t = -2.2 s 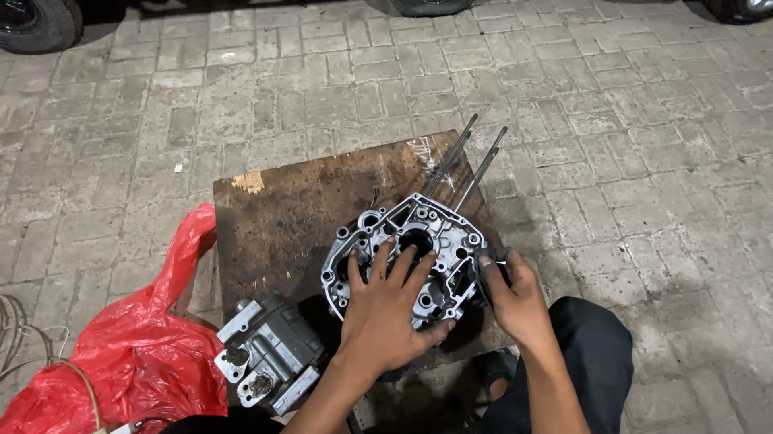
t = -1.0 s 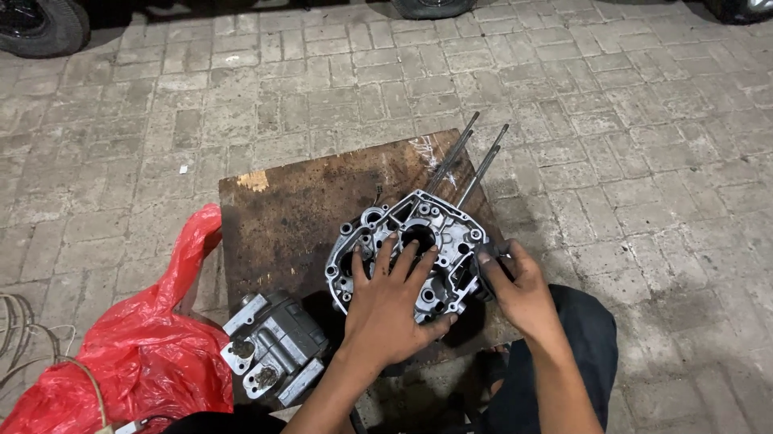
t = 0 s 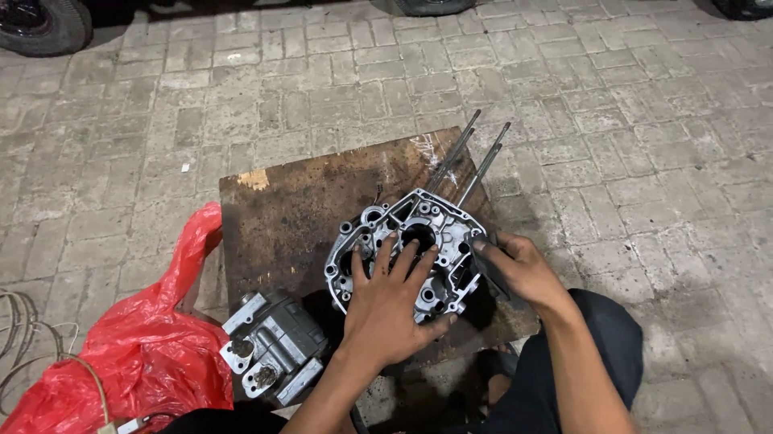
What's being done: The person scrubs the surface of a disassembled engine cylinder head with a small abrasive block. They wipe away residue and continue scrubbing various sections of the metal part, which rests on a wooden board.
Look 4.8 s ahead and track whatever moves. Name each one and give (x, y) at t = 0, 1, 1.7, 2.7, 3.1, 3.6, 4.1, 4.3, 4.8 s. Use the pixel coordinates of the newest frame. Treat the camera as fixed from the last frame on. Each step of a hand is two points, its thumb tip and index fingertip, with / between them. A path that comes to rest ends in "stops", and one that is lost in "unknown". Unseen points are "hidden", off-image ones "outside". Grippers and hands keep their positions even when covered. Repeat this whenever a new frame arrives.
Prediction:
dark gray folded sandpaper: (490, 265) (489, 258) (493, 266) (499, 261) (497, 265) (494, 243) (495, 248) (485, 279) (491, 278)
right hand: (479, 248)/(474, 258) (478, 240)/(483, 255) (474, 255)/(488, 249) (476, 246)/(495, 257) (470, 251)/(490, 258) (480, 232)/(495, 246) (482, 227)/(490, 244) (476, 269)/(490, 284) (495, 257)/(500, 270)

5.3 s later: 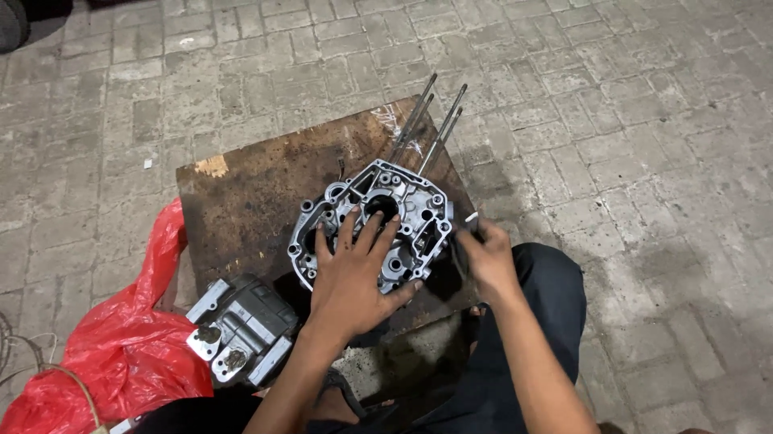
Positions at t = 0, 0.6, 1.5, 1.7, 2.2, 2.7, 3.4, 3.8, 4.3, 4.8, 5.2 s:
dark gray folded sandpaper: (463, 246) (461, 219) (461, 214) (459, 245) (469, 253) (446, 181) (449, 189) (465, 161) (466, 167) (457, 103) (458, 108)
left hand: (418, 284)/(396, 219) (417, 279)/(395, 216) (418, 284)/(396, 220) (414, 276)/(395, 220) (395, 256)/(394, 218) (396, 261)/(394, 220) (397, 266)/(392, 216) stops
right hand: (453, 234)/(453, 243) (453, 204)/(454, 215) (455, 201)/(451, 206) (456, 229)/(452, 234) (470, 241)/(469, 245) (425, 182)/(437, 184) (434, 190)/(440, 192) (460, 155)/(455, 152) (458, 164)/(459, 176) (456, 100)/(459, 121) (452, 100)/(456, 118)

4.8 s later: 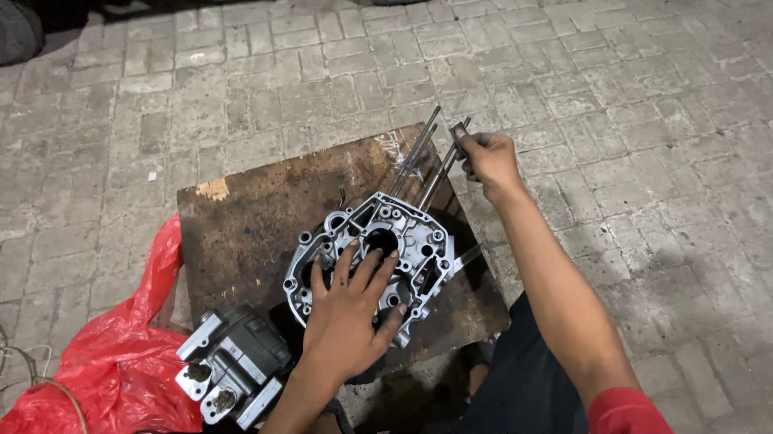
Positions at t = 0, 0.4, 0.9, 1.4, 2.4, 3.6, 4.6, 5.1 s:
dark gray folded sandpaper: (460, 136) (461, 140) (457, 142) (445, 165) (428, 170) (451, 171) (437, 183) (387, 209)
left hand: (398, 306)/(390, 254) (398, 305)/(392, 252) (399, 306)/(391, 253) (401, 304)/(391, 253) (400, 305)/(389, 252) (399, 305)/(388, 254) (396, 295)/(388, 248) (369, 286)/(361, 266)
right hand: (459, 132)/(462, 154) (455, 133)/(459, 150) (456, 138)/(468, 159) (444, 162)/(442, 176) (431, 172)/(442, 175) (456, 161)/(450, 162) (429, 181)/(435, 185) (395, 229)/(389, 211)

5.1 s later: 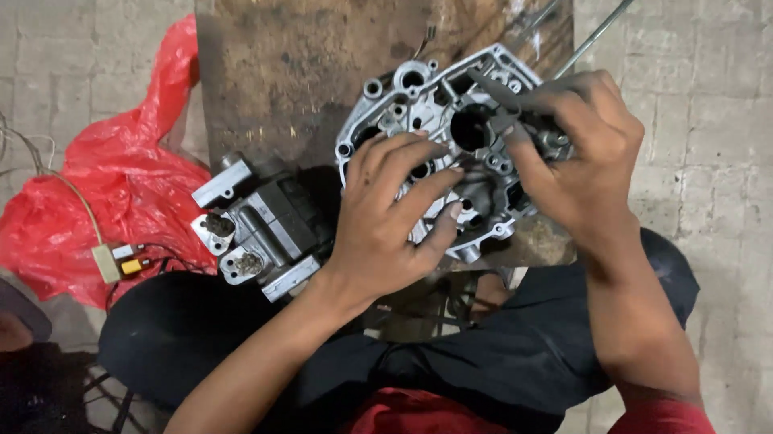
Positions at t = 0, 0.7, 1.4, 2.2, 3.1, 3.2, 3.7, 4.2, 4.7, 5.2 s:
dark gray folded sandpaper: (513, 99) (460, 121) (421, 184) (422, 163) (418, 175) (420, 178) (397, 183) (440, 186) (435, 266) (440, 282)
left hand: (455, 206)/(456, 176) (360, 158)/(341, 155) (341, 165)/(347, 122) (369, 178)/(376, 159) (378, 184)/(383, 176) (376, 190)/(383, 180) (387, 204)/(389, 177) (392, 225)/(402, 183) (390, 249)/(404, 220) (395, 264)/(405, 231)
right hand: (512, 133)/(518, 103) (452, 143)/(471, 139) (407, 215)/(412, 191) (428, 177)/(419, 156) (406, 186)/(411, 176) (406, 188)/(414, 176) (408, 201)/(411, 186) (430, 188)/(430, 178) (430, 269)/(429, 251) (429, 265)/(423, 265)

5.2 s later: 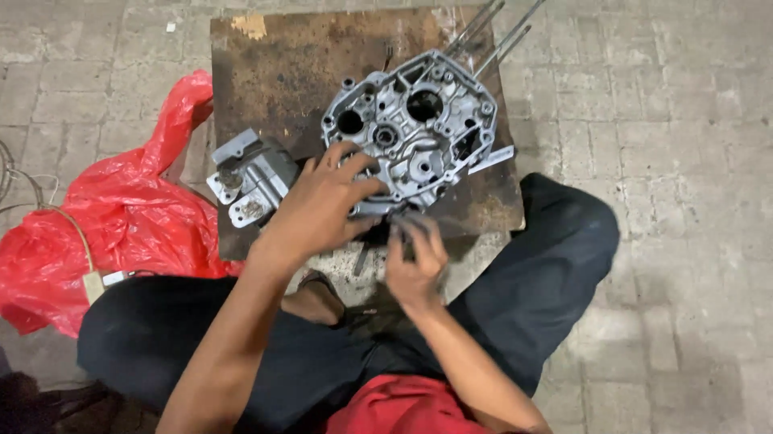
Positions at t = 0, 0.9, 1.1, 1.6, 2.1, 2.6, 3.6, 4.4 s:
left hand: (371, 223)/(377, 196) (371, 227)/(383, 190) (370, 232)/(379, 192) (370, 226)/(382, 190) (370, 230)/(380, 192) (371, 228)/(379, 193) (375, 225)/(381, 188) (385, 224)/(388, 177)

